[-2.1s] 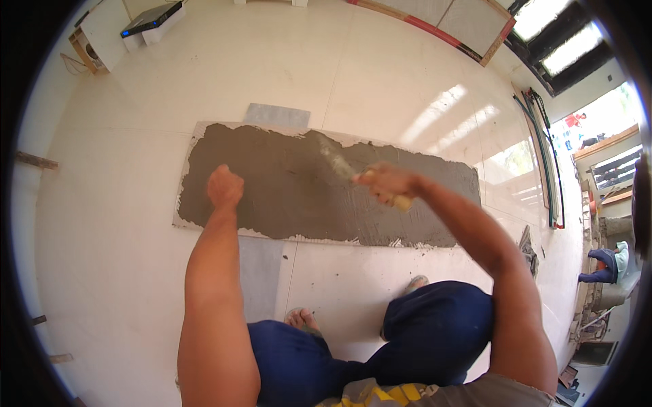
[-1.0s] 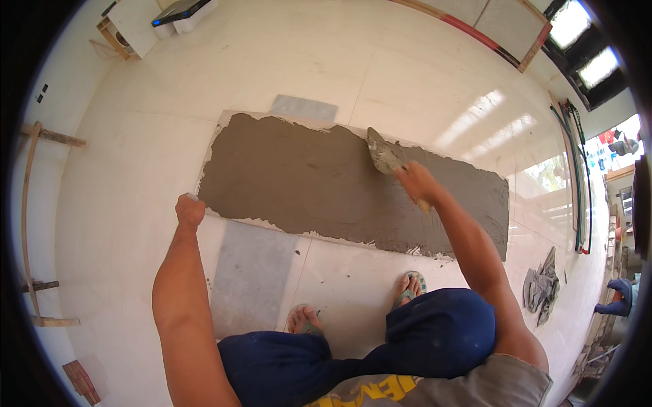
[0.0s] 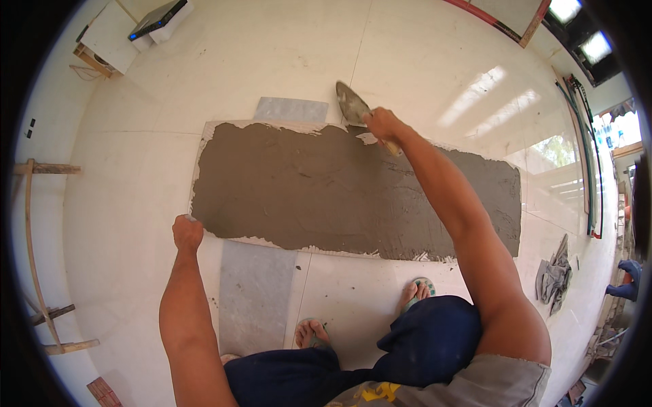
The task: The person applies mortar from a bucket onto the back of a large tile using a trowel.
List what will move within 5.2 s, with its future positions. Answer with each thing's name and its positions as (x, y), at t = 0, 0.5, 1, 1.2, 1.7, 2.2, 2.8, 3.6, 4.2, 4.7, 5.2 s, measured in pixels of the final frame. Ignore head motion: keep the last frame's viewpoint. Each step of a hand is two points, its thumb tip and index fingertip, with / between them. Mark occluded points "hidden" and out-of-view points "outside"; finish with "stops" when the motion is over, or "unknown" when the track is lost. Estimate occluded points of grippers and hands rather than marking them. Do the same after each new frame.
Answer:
pointed trowel with wooden handle: (360, 114) (364, 166) (375, 175) (353, 187) (321, 170) (398, 162) (349, 164) (313, 167) (361, 167) (344, 159) (422, 172)
left hand: (196, 222)/(191, 220) (200, 214)/(194, 211) (207, 203)/(201, 200) (201, 206)/(196, 203) (190, 231)/(185, 231) (195, 223)/(191, 223) (193, 227)/(188, 226) (195, 232)/(190, 232) (191, 232)/(185, 232) (191, 231)/(185, 230) (185, 229)/(184, 231)
right hand: (367, 114)/(375, 127) (374, 177)/(380, 175) (378, 189)/(389, 192) (362, 193)/(372, 198) (334, 177)/(342, 174) (409, 173)/(418, 176) (352, 174)/(363, 184) (333, 167)/(338, 164) (373, 177)/(383, 175) (352, 170)/(360, 171) (427, 188)/(433, 188)

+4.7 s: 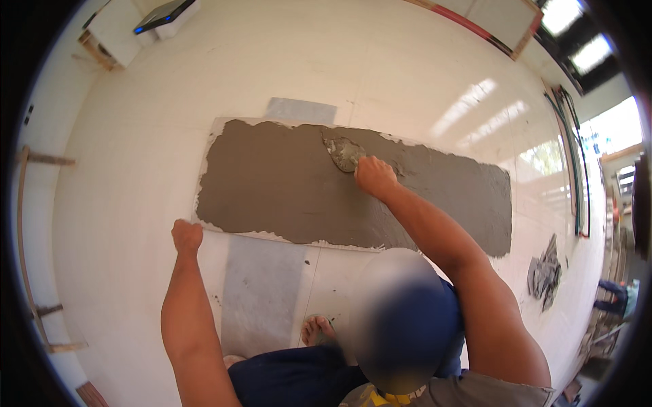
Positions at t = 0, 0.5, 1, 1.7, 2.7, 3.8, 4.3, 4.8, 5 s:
pointed trowel with wooden handle: (351, 160) (422, 174) (427, 182) (366, 187) (255, 203) (301, 146) (241, 126) (262, 152) (249, 136)
left hand: (195, 225)/(188, 225) (189, 223)/(188, 226) (190, 221)/(186, 221) (195, 214)/(188, 214) (252, 279)/(236, 275) (257, 279)/(233, 274) stops
right hand: (359, 170)/(366, 171) (428, 188)/(432, 189) (437, 194)/(439, 197) (371, 200)/(378, 208) (273, 185)/(276, 179) (312, 156)/(323, 152) (247, 137)/(260, 137) (270, 159)/(284, 156) (253, 144)/(269, 144)

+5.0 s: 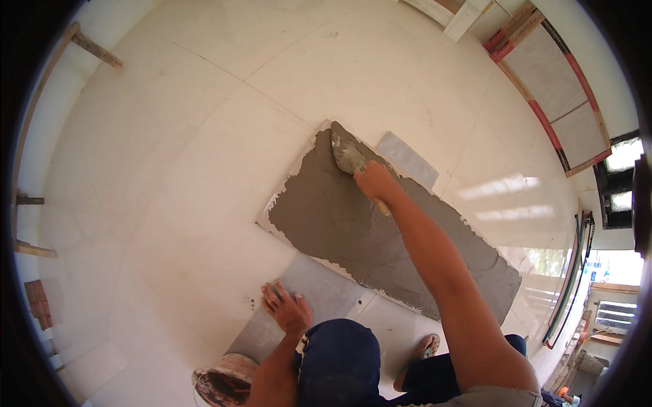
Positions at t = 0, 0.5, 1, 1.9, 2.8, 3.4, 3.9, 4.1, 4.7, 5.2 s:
pointed trowel with wooden handle: (352, 161) (354, 158) (327, 194) (326, 245) (341, 244) (347, 225) (363, 259) (396, 280) (393, 194) (376, 211)
right hand: (356, 173)/(367, 178) (362, 171)/(371, 172) (340, 210)/(346, 210) (347, 250)/(350, 246) (368, 249)/(368, 243) (370, 230)/(370, 222) (392, 255)/(392, 247) (422, 281)/(423, 274) (400, 210)/(406, 210) (379, 226)/(381, 225)

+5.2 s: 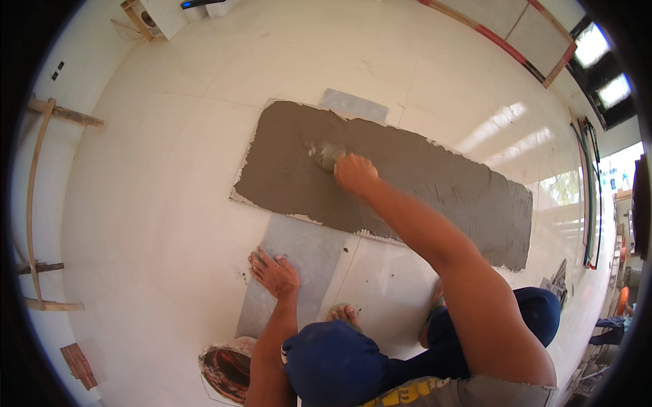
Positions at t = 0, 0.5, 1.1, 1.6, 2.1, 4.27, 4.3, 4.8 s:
pointed trowel with wooden handle: (331, 158) (361, 157) (331, 145) (418, 168) (497, 207) (517, 251) (522, 253) (482, 227)
left hand: (277, 257)/(257, 249) (272, 259)/(253, 252) (272, 262)/(252, 253) (269, 257)/(251, 248) (264, 255)/(248, 248) (392, 111)/(382, 109) (391, 118)/(382, 114) (290, 158)/(284, 150)
right hand: (338, 170)/(343, 171) (360, 170)/(362, 172) (327, 160)/(332, 159) (415, 183)/(416, 181) (492, 214)/(491, 218) (516, 261)/(514, 267) (519, 260)/(517, 267) (489, 240)/(490, 241)

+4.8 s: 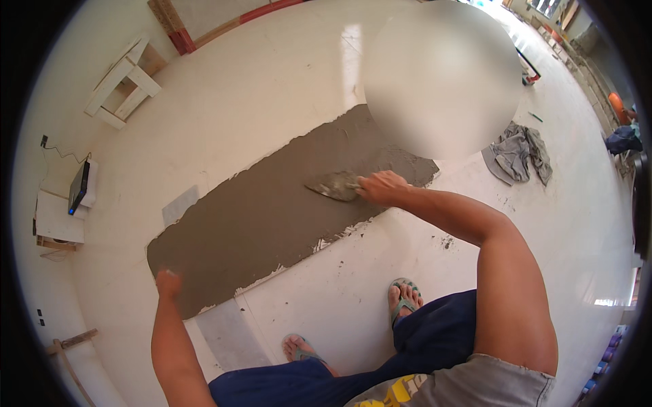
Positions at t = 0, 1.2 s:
pointed trowel with wooden handle: (344, 186) (375, 208)
left hand: (175, 274)/(169, 271) (177, 285)/(181, 283)
right hand: (362, 190)/(370, 186) (391, 215)/(395, 217)

